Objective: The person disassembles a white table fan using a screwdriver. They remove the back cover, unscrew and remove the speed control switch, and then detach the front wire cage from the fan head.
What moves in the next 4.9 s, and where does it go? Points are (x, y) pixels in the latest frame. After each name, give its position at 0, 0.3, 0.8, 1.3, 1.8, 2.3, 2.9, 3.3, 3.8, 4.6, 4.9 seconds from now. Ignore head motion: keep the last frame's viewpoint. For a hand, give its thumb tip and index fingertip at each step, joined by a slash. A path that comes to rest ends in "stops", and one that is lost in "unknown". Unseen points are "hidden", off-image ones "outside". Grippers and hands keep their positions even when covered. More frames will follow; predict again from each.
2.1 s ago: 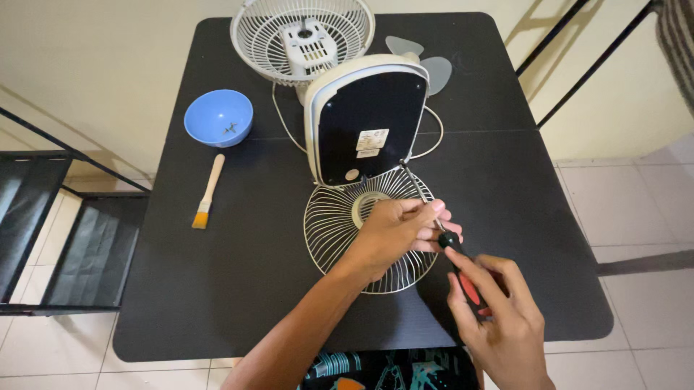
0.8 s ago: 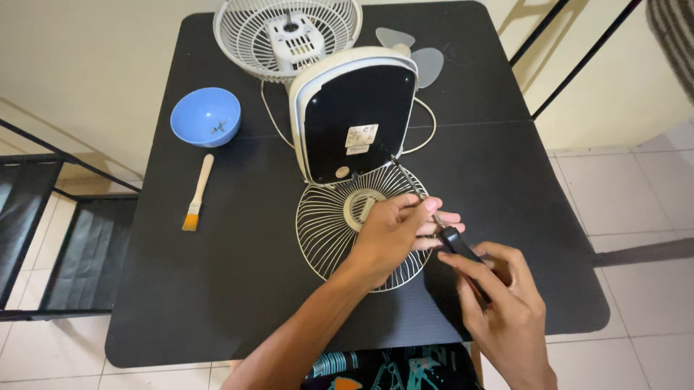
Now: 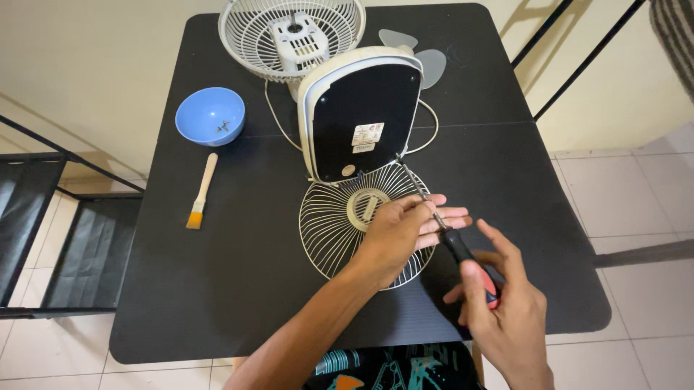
red and black screwdriver: (451, 239) (451, 238) (457, 238) (459, 236) (459, 240) (456, 249) (277, 183) (215, 118) (224, 137) (259, 190) (267, 196)
left hand: (427, 202)/(441, 199) (430, 197)/(441, 197) (405, 170)/(418, 168) (399, 153)/(418, 156) (403, 157)/(416, 154) (401, 160)/(414, 156) (204, 123)/(209, 112) (197, 119)/(192, 114) (211, 127)/(212, 125) (268, 185)/(265, 191) (277, 194)/(272, 202)
right hand: (462, 266)/(483, 225) (453, 268)/(468, 242) (460, 260)/(470, 240) (463, 271)/(456, 255) (462, 264)/(480, 236) (459, 264)/(471, 234) (301, 207)/(287, 168) (235, 135)/(232, 101) (238, 156)/(236, 131) (263, 231)/(264, 196) (302, 216)/(294, 200)

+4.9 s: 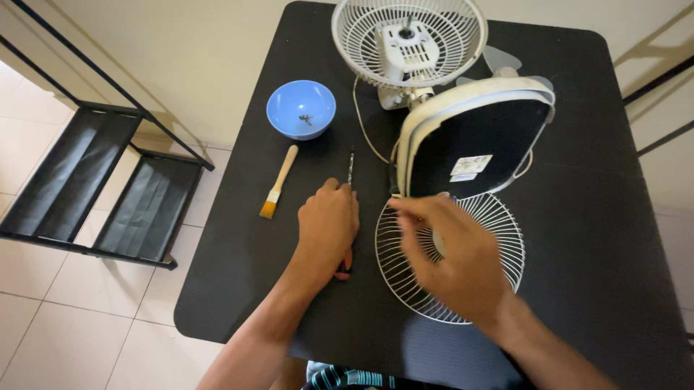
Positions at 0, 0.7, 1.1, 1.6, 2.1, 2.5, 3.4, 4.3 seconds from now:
red and black screwdriver: (349, 195) (335, 215) stops
white table fan body: (439, 97) (439, 97) (439, 97) (446, 93) (445, 92) (441, 90) (448, 93) (449, 84)
black base cover plate: (476, 148) (472, 151) (473, 150) (483, 144) (484, 145) (478, 145) (499, 146) (504, 137)
left hand: (355, 194)/(347, 200) (401, 184)/(396, 171) (411, 190)/(403, 171) (420, 190)/(418, 170) (421, 192)/(421, 171) (416, 189)/(411, 166) (482, 110)/(484, 98) (486, 96)/(496, 85)
right hand: (403, 227)/(398, 210) (513, 172)/(529, 160) (519, 180)/(528, 159) (514, 182)/(530, 151) (507, 171)/(515, 163) (529, 155)/(553, 121) (541, 117)/(555, 89) (551, 92)/(560, 75)

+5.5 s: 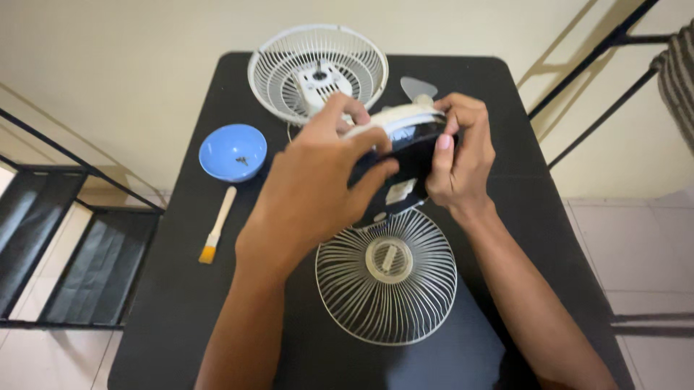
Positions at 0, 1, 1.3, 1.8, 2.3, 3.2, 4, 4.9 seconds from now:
red and black screwdriver: (284, 249) (284, 249) (284, 249) (284, 249) (284, 249) (291, 245) (508, 236) (433, 249)
white table fan body: (358, 119) (364, 130) stops
black base cover plate: (406, 171) (535, 222) (542, 227) (508, 226) (484, 236) stops
left hand: (391, 169)/(380, 151) (503, 183)/(503, 161) (509, 233)/(508, 190) (488, 280)/(485, 258) (485, 281)/(485, 255) (294, 231)/(286, 225) (339, 186)/(322, 155) (340, 190)/(337, 161)
right hand: (445, 130)/(449, 125) (585, 171)/(592, 169) (567, 187)/(562, 189) (518, 190)/(522, 186) (482, 198)/(483, 188) (396, 265)/(387, 250) (514, 287)/(518, 245) (435, 269)/(448, 246)

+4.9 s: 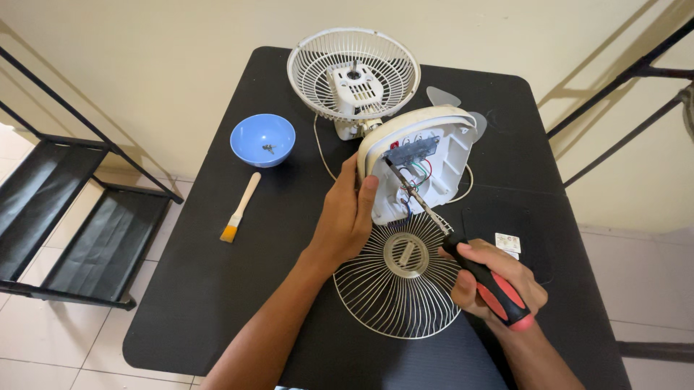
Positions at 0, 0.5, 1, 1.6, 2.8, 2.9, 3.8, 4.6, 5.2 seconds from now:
red and black screwdriver: (455, 244) (456, 242) (494, 142) (487, 111) (491, 113) (492, 109) (488, 129) (513, 105) (505, 99)
white table fan body: (388, 128) (388, 127) (393, 114) (399, 102) stops
small dark screw: (386, 159) (386, 159) (386, 159) (391, 93) stops
left hand: (372, 177)/(369, 150) (371, 174)/(368, 148) (372, 133)/(367, 111) (372, 97)/(370, 87) (385, 95)/(380, 86) (383, 95)/(377, 80) (379, 95)/(375, 84) (389, 102)/(383, 85) (384, 99)/(380, 86)
right hand: (460, 261)/(474, 240) (460, 259)/(478, 239) (511, 146)/(523, 133) (515, 112)/(512, 100) (522, 124)/(519, 114) (522, 121)/(536, 99) (498, 138)/(519, 121) (560, 108)/(613, 62) (550, 130)/(588, 105)

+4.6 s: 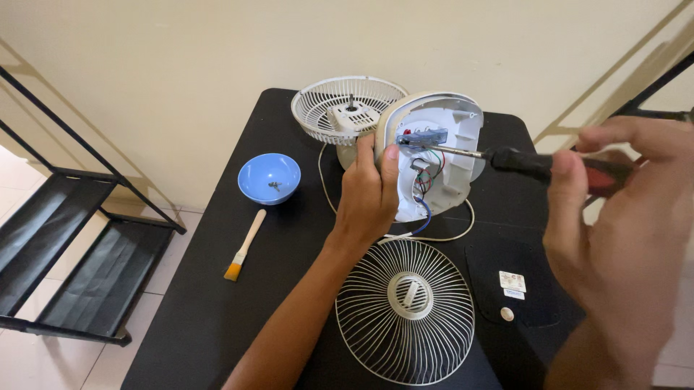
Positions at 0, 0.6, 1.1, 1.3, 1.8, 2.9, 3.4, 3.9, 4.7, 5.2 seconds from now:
red and black screwdriver: (510, 160) (502, 156) (498, 156) (499, 157) (497, 154) (497, 149) (497, 156) (501, 159) (492, 171) (478, 183)
small dark screw: (401, 140) (398, 138) (398, 136) (397, 136) (399, 138) (397, 137) (398, 137) (397, 135) (393, 135) (388, 134)
left hand: (393, 149)/(386, 133) (387, 147)/(383, 133) (388, 145)/(382, 134) (387, 145)/(382, 135) (388, 146)/(383, 134) (388, 146)/(382, 132) (389, 147)/(383, 133) (385, 142)/(381, 130) (379, 141)/(375, 129) (373, 140)/(367, 124)
right hand: (553, 162)/(598, 126) (545, 184)/(579, 164) (536, 193)/(577, 168) (540, 180)/(590, 154) (544, 172)/(591, 150) (553, 185)/(604, 155) (545, 185)/(592, 158) (579, 168)/(614, 122) (523, 181)/(605, 110) (488, 197)/(502, 172)

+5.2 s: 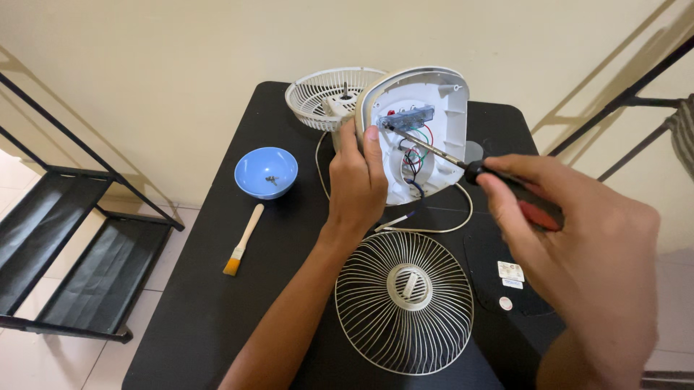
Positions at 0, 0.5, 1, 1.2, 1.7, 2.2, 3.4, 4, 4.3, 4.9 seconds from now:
red and black screwdriver: (477, 172) (475, 183) (476, 180) (479, 180) (512, 173) (511, 100) (474, 106) stops
white table fan body: (391, 125) (392, 125) (390, 124) (393, 125) (394, 127) (386, 126) (378, 130) (375, 127) (375, 127) (374, 122)
left hand: (371, 131)/(365, 115) (371, 131)/(366, 119) (368, 132)/(346, 104) (372, 140)/(387, 116) (372, 140)/(388, 111) (365, 135)/(380, 110) (324, 115)/(316, 104) (285, 176)/(270, 164) (342, 131)/(338, 108) (408, 177)/(380, 136)
right hand: (488, 186)/(502, 161) (470, 195)/(491, 164) (472, 196)/(486, 166) (477, 195)/(493, 167) (529, 177)/(540, 137) (504, 111)/(487, 128) (434, 126)/(451, 144) stops

